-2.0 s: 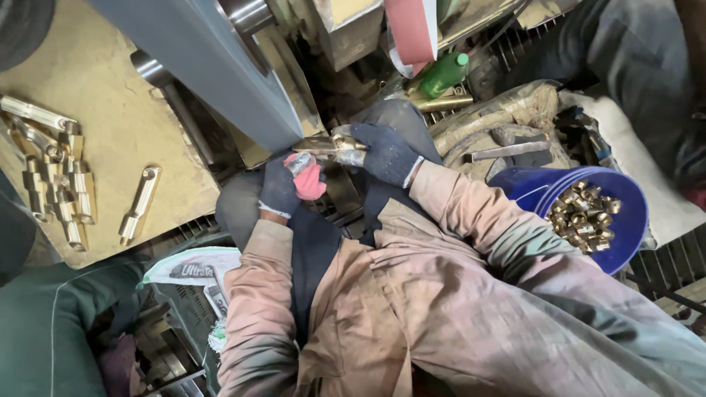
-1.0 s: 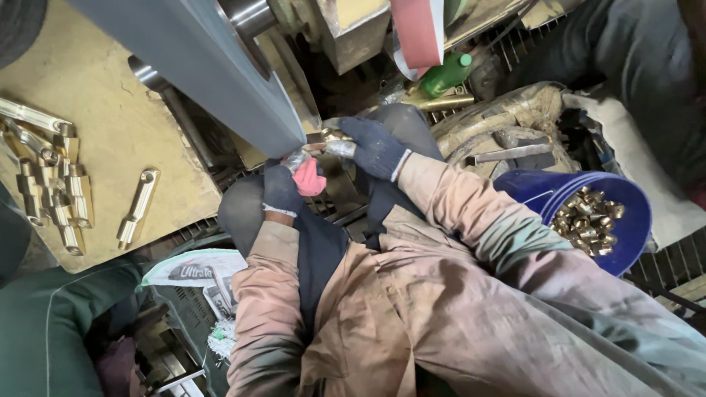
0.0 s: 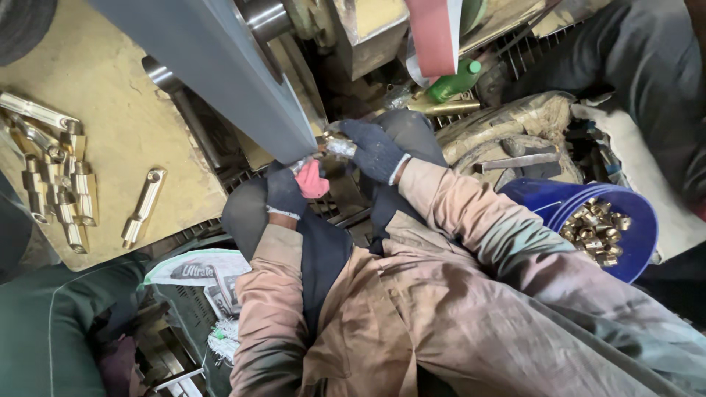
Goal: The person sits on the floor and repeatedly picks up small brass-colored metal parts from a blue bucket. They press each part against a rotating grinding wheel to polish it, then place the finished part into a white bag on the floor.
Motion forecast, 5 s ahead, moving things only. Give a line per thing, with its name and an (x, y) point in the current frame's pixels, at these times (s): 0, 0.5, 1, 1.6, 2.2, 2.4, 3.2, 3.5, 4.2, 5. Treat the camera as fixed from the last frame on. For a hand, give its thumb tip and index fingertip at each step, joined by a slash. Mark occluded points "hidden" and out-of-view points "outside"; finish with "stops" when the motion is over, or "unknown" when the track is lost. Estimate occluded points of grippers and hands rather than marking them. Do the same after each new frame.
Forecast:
brass handle piece: (313, 147) (323, 143) (318, 146) (311, 150) (370, 210) (376, 219) (340, 157) (321, 150) (335, 192) (344, 198)
left hand: (320, 178)/(315, 174) (329, 177)/(323, 175) (324, 175)/(318, 167) (315, 175)/(311, 169) (329, 212)/(338, 203) (332, 223)/(343, 209) (309, 174)/(310, 161) (304, 165)/(305, 155) (312, 198)/(318, 188) (314, 202)/(322, 192)
right hand: (332, 143)/(332, 129) (346, 143)/(346, 129) (337, 142)/(340, 131) (330, 142)/(330, 134) (393, 234)/(384, 197) (400, 250)/(386, 206) (356, 167)/(348, 141) (338, 150)/(333, 130) (358, 217)/(350, 181) (369, 226)/(356, 183)

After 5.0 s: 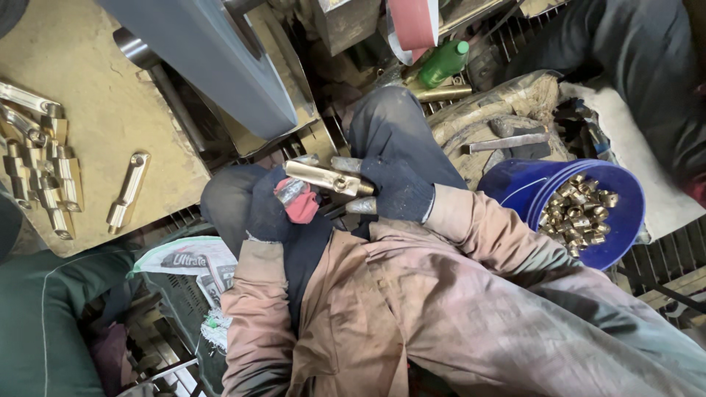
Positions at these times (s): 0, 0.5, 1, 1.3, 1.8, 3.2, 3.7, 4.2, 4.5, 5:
brass handle piece: (328, 179) (309, 138) (300, 137) (309, 159) (304, 154) (312, 196) (320, 210) (308, 157) (310, 156) (311, 162)
left hand: (299, 185)/(308, 175) (290, 154)/(294, 145) (288, 154)/(292, 145) (292, 167)/(297, 157) (289, 157)/(293, 148) (325, 213)/(310, 195) (330, 228)/(313, 197) (298, 165)/(295, 160) (292, 154)/(295, 147) (290, 167)/(288, 157)
right hand: (351, 205)/(338, 162) (326, 145)/(323, 122) (317, 135)/(320, 120) (334, 182)/(332, 161) (312, 183)/(307, 161) (329, 213)/(317, 200) (337, 222)/(312, 206) (318, 190)/(315, 176) (316, 182)/(319, 172) (324, 187)/(312, 180)

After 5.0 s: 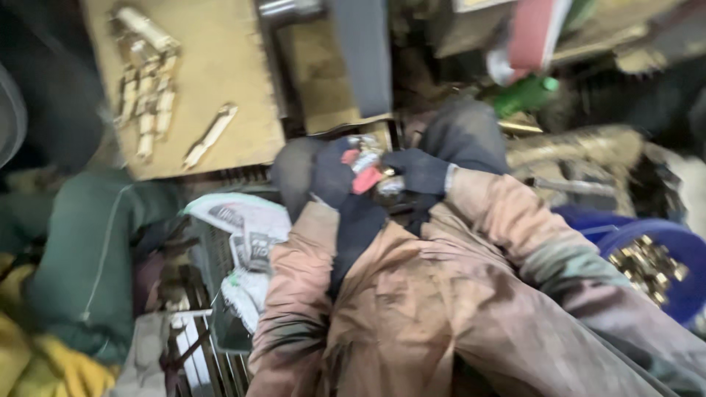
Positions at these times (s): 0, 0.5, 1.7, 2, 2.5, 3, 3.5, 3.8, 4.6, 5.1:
brass handle piece: (375, 159) (259, 198) (273, 272) (272, 264) (276, 214) stops
white printed woven sack: (245, 245) (245, 245) (256, 251) (253, 248) (254, 254) (257, 251) (255, 254) (248, 259) (249, 254) (262, 252)
left hand: (363, 155)/(364, 146) (235, 213)/(238, 201) (274, 263)/(267, 266) (259, 261)/(256, 258) (292, 238)/(293, 235) (305, 248)/(290, 245) (307, 237)/(304, 241) (304, 204)/(303, 214) (278, 240)/(278, 234) (243, 201)/(238, 191)
right hand: (385, 184)/(375, 174) (390, 179)/(379, 168) (393, 187)/(384, 172) (392, 187)/(386, 174) (395, 185)/(389, 170) (396, 184)/(391, 169) (401, 195)/(390, 180) (397, 188)/(390, 177) (395, 182)/(390, 173) (396, 180)/(394, 172)

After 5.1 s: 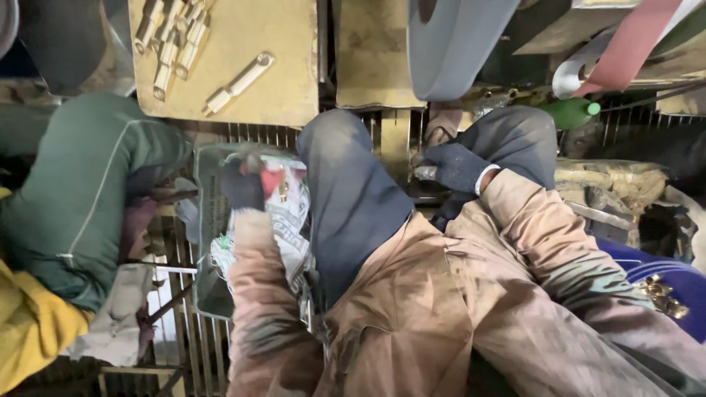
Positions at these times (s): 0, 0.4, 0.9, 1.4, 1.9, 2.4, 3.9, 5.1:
brass handle piece: (191, 50) (191, 50) (204, 51) (205, 49) (186, 61) (353, 140) (423, 176) (419, 116)
left hand: (256, 162)/(252, 150) (200, 58)/(182, 36) (210, 52)/(203, 40) (210, 56)/(206, 47) (168, 66)/(183, 68) (323, 149)/(345, 152) (352, 189)/(351, 164) (389, 134)/(385, 128)
right hand: (421, 172)/(420, 164) (421, 180)/(414, 171) (415, 177)/(412, 168) (418, 175)/(414, 168) (417, 174)/(413, 164) (419, 176)/(399, 166) (457, 184)/(441, 161) (460, 106)/(454, 102)

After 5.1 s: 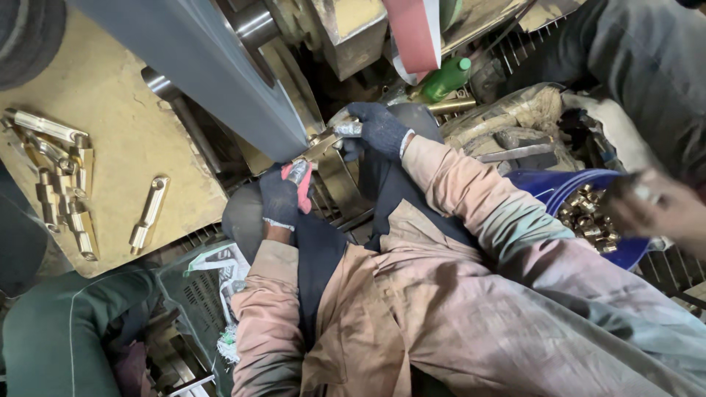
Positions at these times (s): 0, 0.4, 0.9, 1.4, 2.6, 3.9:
brass handle piece: (321, 144) (315, 144) (322, 149) (319, 148) (321, 188) (297, 163)
left hand: (305, 173)/(299, 170) (305, 169)/(301, 164) (303, 172)/(299, 165) (314, 172)/(305, 149) (318, 215)/(313, 194) (289, 175)/(286, 173)
right hand: (339, 126)/(334, 124) (334, 120)/(334, 123) (346, 135)/(337, 127) (340, 131)/(334, 129) (341, 195)/(334, 168) (314, 135)/(308, 144)

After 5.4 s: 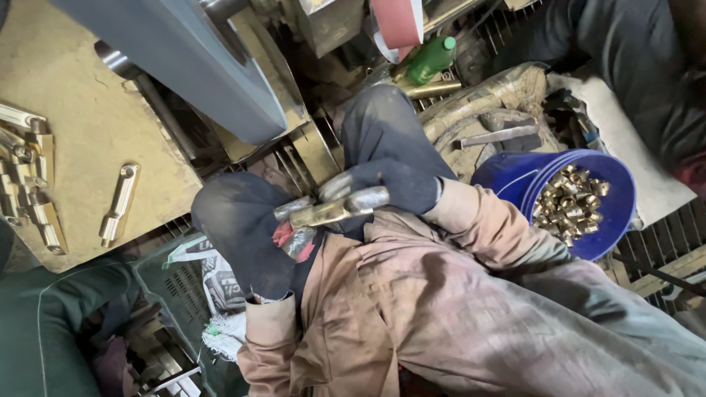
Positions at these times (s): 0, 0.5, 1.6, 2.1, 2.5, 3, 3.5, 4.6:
brass handle piece: (328, 212) (292, 143) (284, 135) (299, 170) (253, 162) (256, 157) (265, 152) (317, 197)
left hand: (286, 226)/(277, 206) (288, 189)/(268, 168) (305, 169)/(288, 145) (298, 201)/(284, 183) (263, 192)/(240, 188) (250, 174)/(239, 178) (259, 174)/(247, 169) (296, 225)/(275, 205)
right hand: (354, 205)/(330, 192) (316, 145)/(300, 129) (294, 144)/(300, 118) (315, 181)/(302, 149) (286, 155)/(277, 151) (282, 139)/(271, 137) (280, 137)/(265, 137) (340, 198)/(320, 175)

